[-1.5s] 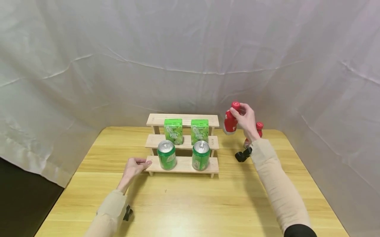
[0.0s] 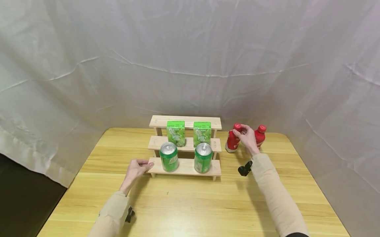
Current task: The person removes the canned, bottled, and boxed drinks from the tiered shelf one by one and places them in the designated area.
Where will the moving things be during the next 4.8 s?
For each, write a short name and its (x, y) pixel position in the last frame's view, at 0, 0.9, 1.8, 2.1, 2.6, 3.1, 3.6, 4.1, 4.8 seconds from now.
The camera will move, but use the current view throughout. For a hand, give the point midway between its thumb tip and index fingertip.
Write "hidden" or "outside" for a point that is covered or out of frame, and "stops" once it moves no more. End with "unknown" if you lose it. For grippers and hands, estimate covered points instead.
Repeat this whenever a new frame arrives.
green drink carton: (202, 133) (202, 133) (202, 133) (202, 133) (207, 132) (224, 136) (250, 146) (259, 152) (260, 155)
right hand: (238, 128) (219, 119) (205, 125) (205, 126) (213, 125) (233, 129) (258, 140) (265, 145) (265, 147)

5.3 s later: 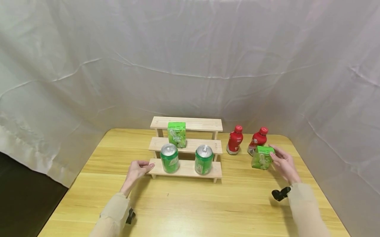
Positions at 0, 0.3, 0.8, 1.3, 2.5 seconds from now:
right hand: (271, 150) (271, 150) (271, 145) (270, 133) (199, 110)

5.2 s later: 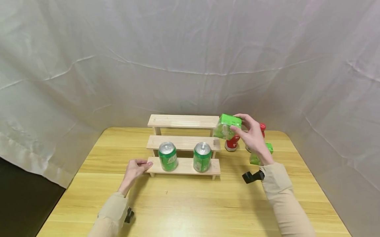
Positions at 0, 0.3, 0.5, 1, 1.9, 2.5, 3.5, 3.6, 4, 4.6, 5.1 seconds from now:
green drink carton: (227, 127) (234, 134) (235, 140) (232, 149) stops
right hand: (233, 122) (239, 128) (239, 133) (235, 141) (237, 144) (238, 142) (223, 150) (213, 151) (202, 152) stops

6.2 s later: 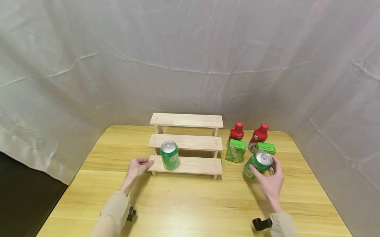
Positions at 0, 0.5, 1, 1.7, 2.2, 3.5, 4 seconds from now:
green soda can: (258, 165) (267, 169) stops
right hand: (261, 161) (269, 164) (269, 164) (269, 164) (269, 164) (187, 149) (170, 151)

